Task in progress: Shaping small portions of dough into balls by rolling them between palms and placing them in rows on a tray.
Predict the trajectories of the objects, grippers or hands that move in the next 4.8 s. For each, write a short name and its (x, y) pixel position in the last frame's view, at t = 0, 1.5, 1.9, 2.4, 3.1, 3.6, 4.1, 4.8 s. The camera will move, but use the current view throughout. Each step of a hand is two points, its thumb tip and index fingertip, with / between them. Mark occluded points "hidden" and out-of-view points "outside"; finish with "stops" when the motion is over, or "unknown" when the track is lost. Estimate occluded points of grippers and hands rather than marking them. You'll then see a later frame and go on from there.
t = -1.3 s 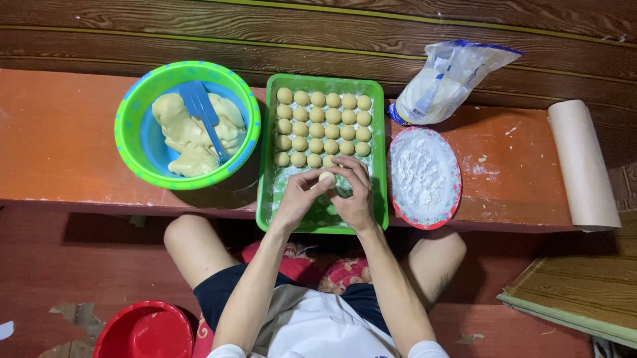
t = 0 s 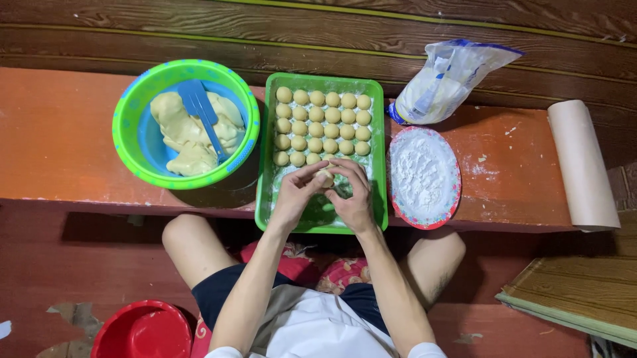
small pale dough piece: (325, 177) (328, 179) (286, 185) (284, 182) (280, 184) (278, 183) (290, 186) (325, 198)
left hand: (327, 175)/(327, 160) (342, 182)/(336, 162) (298, 187)/(293, 172) (296, 184)/(291, 170) (292, 184)/(287, 171) (291, 184)/(284, 170) (302, 190)/(297, 172) (294, 196)/(291, 188)
right hand: (320, 185)/(327, 169) (327, 189)/(329, 172) (435, 203)/(447, 195) (427, 194)/(430, 192) (331, 192)/(327, 189) (341, 194)/(326, 187) (319, 208)/(322, 198) (334, 196)/(343, 195)

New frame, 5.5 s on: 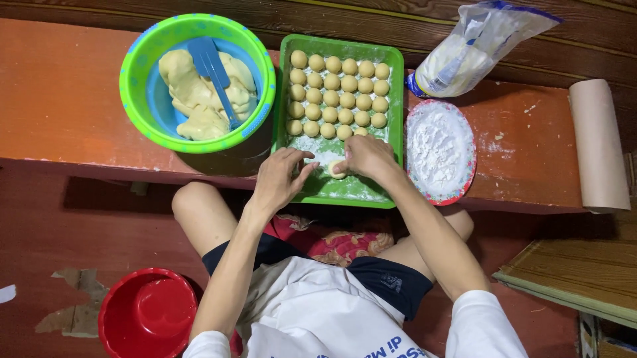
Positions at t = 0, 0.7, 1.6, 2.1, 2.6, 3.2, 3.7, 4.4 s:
right hand: (334, 174)/(348, 164) (338, 170)/(354, 160) (324, 172)/(337, 126) (336, 169)/(349, 122) (343, 169)/(360, 130) (345, 173)/(354, 129) (332, 179)/(339, 135) (345, 170)/(362, 129)

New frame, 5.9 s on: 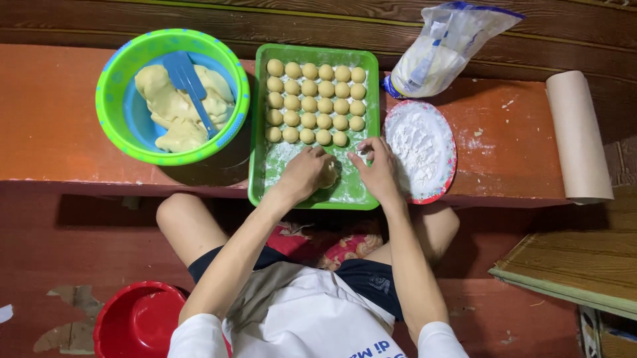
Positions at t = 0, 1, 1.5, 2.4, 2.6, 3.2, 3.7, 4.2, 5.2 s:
small pale dough piece: (327, 176) (314, 186) (313, 188) (308, 179) (308, 178) (308, 182) (309, 180) stops
left hand: (330, 180)/(330, 162) (301, 191)/(303, 182) (313, 184)/(313, 178) (280, 164)/(279, 163) (280, 165)/(281, 164) (282, 165)/(281, 166) (282, 166)/(281, 170) (301, 168)/(300, 165) (304, 165)/(302, 155)
right hand: (348, 158)/(361, 152) (349, 161)/(355, 157) (350, 162)/(354, 158) (312, 190)/(317, 150) (307, 191)/(311, 150) (297, 184)/(308, 148) (311, 173)/(328, 146) (350, 151)/(363, 150) (348, 150)/(356, 143)

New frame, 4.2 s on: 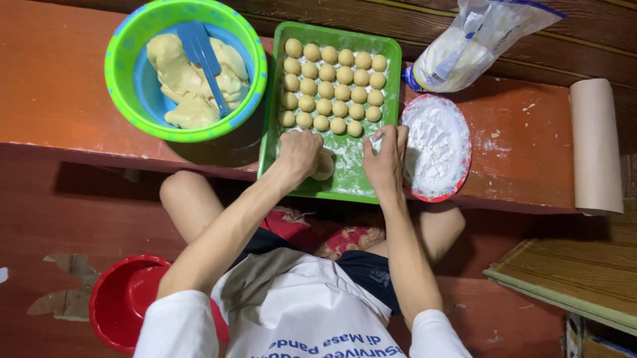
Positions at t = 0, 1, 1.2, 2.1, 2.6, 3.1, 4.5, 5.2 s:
small pale dough piece: (321, 166) (321, 164) (322, 164) (330, 145) (325, 145) (321, 147) stops
left hand: (311, 153)/(310, 150) (316, 151)/(314, 140) (317, 154)/(315, 142) (329, 146)/(322, 131) (327, 148)/(321, 135) (320, 143)/(320, 136) (325, 152)/(319, 140) (323, 152)/(321, 145)
right hand: (366, 140)/(380, 140) (364, 139)/(372, 133) (362, 138)/(371, 132) (329, 157)/(332, 152) (326, 149)/(328, 140) (328, 145)/(331, 139) (331, 152)/(334, 140) (329, 153)/(332, 144)

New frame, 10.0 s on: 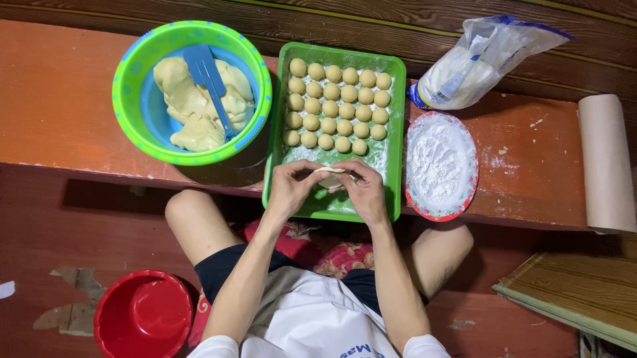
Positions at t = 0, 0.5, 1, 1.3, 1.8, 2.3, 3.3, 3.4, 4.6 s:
left hand: (330, 174)/(327, 167) (335, 178)/(329, 164) (325, 172)/(323, 165) (326, 171)/(323, 164) (328, 171)/(323, 161) (336, 180)/(328, 159) (325, 168)/(322, 164) (321, 163)/(323, 163) (329, 171)/(324, 168)
right hand: (332, 171)/(331, 163) (335, 171)/(334, 163) (332, 177)/(334, 163) (333, 176)/(340, 158) (330, 174)/(332, 166) (336, 171)/(346, 150) (331, 179)/(339, 158) (339, 171)/(344, 156) (327, 181)/(333, 162)

